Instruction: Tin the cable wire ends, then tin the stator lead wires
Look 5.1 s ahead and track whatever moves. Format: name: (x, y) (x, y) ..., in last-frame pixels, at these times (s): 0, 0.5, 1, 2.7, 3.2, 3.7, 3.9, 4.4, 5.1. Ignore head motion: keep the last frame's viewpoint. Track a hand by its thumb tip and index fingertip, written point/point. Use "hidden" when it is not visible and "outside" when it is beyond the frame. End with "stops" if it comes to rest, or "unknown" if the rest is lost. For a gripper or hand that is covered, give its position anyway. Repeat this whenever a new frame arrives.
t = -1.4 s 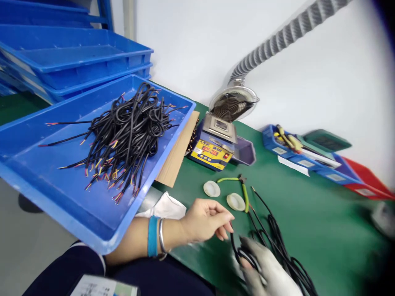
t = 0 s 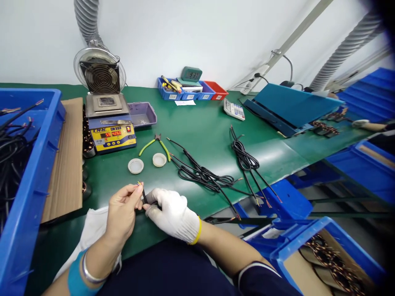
coiled black cable: (147, 200) (183, 187) (181, 171) (133, 102) (126, 201) (148, 222) (152, 209) (150, 209) (161, 210)
left hand: (144, 187)/(142, 190) (167, 211)/(165, 204) (169, 220)/(167, 212) (155, 210)/(162, 195) (100, 193)/(118, 181) (119, 191)/(122, 188) (124, 186)/(126, 183) (120, 182)/(120, 182) (126, 179)/(123, 180)
right hand: (147, 206)/(148, 204) (154, 166)/(153, 166) (147, 163)/(149, 162) (86, 15)/(92, 35) unknown

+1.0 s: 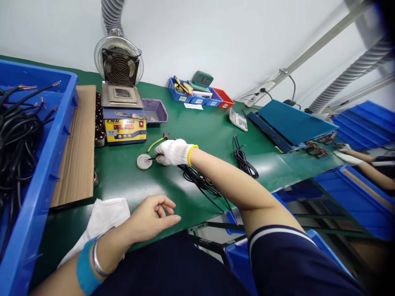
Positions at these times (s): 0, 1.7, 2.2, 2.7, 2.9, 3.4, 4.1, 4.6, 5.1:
coiled black cable: (190, 171) (159, 96) (144, 194) (163, 217) (165, 204) (163, 204) (172, 206) (171, 211) (188, 170)
left hand: (180, 217)/(175, 209) (173, 205)/(175, 192) (121, 183)/(134, 173) (135, 184)/(137, 180) (140, 179)/(140, 176) (139, 175)/(136, 175) (144, 172)/(138, 173) (144, 173)/(138, 176) (174, 204)/(167, 199)
right hand: (158, 159)/(158, 158) outside/(134, 19) unknown

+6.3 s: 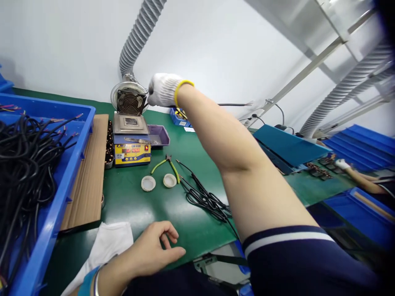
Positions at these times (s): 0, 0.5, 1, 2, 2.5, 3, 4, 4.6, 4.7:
coiled black cable: (176, 105) (150, 97) (162, 95) (220, 153) (107, 57) outside hidden hidden hidden
coiled black cable: (214, 203) (214, 203) (214, 203) (214, 203) hidden hidden (239, 198) (188, 233) (183, 233)
right hand: (152, 102)/(156, 99) (130, 89)/(140, 95) (140, 91)/(149, 93) (201, 142)/(203, 143) (145, 11)/(137, 17) (18, 136)/(45, 115) (226, 194)/(224, 187) (183, 239)/(176, 230) (178, 238)/(173, 231)

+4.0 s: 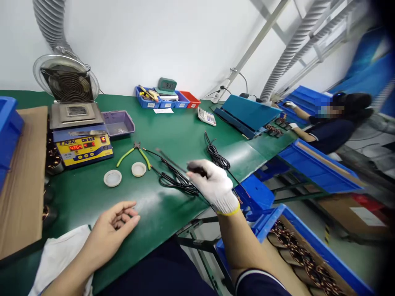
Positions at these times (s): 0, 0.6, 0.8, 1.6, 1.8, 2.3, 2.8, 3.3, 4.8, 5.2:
coiled black cable: (199, 173) (150, 222) (145, 224) (130, 229) (124, 230) (165, 187) (154, 177) (147, 148) (70, 88) (103, 76)
left hand: (139, 214)/(137, 205) (116, 200)/(114, 198) (115, 199)/(114, 201) (102, 196)/(98, 197) (99, 195)/(97, 196) (143, 231)/(143, 217) (145, 233)/(144, 220) (145, 236)/(144, 222) (142, 230)/(141, 218) (141, 229)/(140, 218)
right hand: (187, 172)/(186, 166) (151, 227)/(144, 220) (146, 227)/(143, 221) (129, 231)/(120, 219) (126, 229)/(121, 217) (147, 178)/(143, 177) (140, 176)/(138, 174) (132, 157)/(136, 159) (51, 53)/(55, 73) (62, 52)/(72, 71)

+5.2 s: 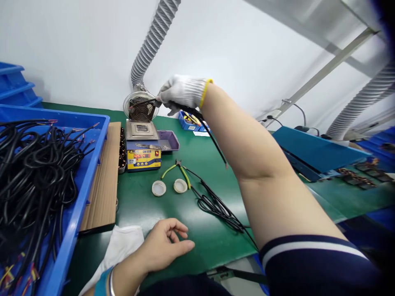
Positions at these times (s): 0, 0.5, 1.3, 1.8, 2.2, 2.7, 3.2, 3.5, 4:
coiled black cable: (188, 110) (214, 185) (182, 234) (186, 238) (185, 241) (183, 240) (184, 243) (185, 243) (198, 227)
left hand: (193, 245)/(187, 234) (173, 215)/(175, 200) (162, 204)/(160, 199) (165, 201)/(158, 203) (164, 202)/(159, 206) (166, 200)/(159, 198) (166, 202)/(162, 205) (166, 202)/(162, 202) (170, 205)/(164, 201)
right hand: (162, 93)/(163, 104) (248, 151)/(240, 148) (172, 231)/(166, 221) (178, 238)/(173, 227) (175, 242)/(172, 229) (172, 242)/(169, 230) (172, 244)/(169, 232) (173, 245)/(171, 231) (190, 224)/(183, 215)

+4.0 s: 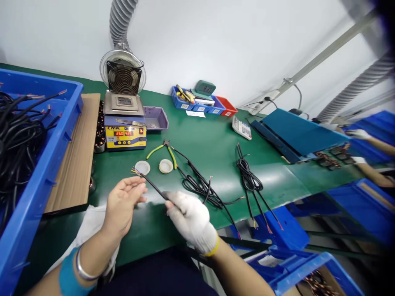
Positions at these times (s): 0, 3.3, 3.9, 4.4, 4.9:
coiled black cable: (199, 187) hidden (203, 181) (190, 190) (169, 205)
left hand: (146, 185)/(142, 181) (169, 226)/(163, 214) (167, 209)/(162, 202) (161, 204)/(155, 191) (127, 186)/(129, 187)

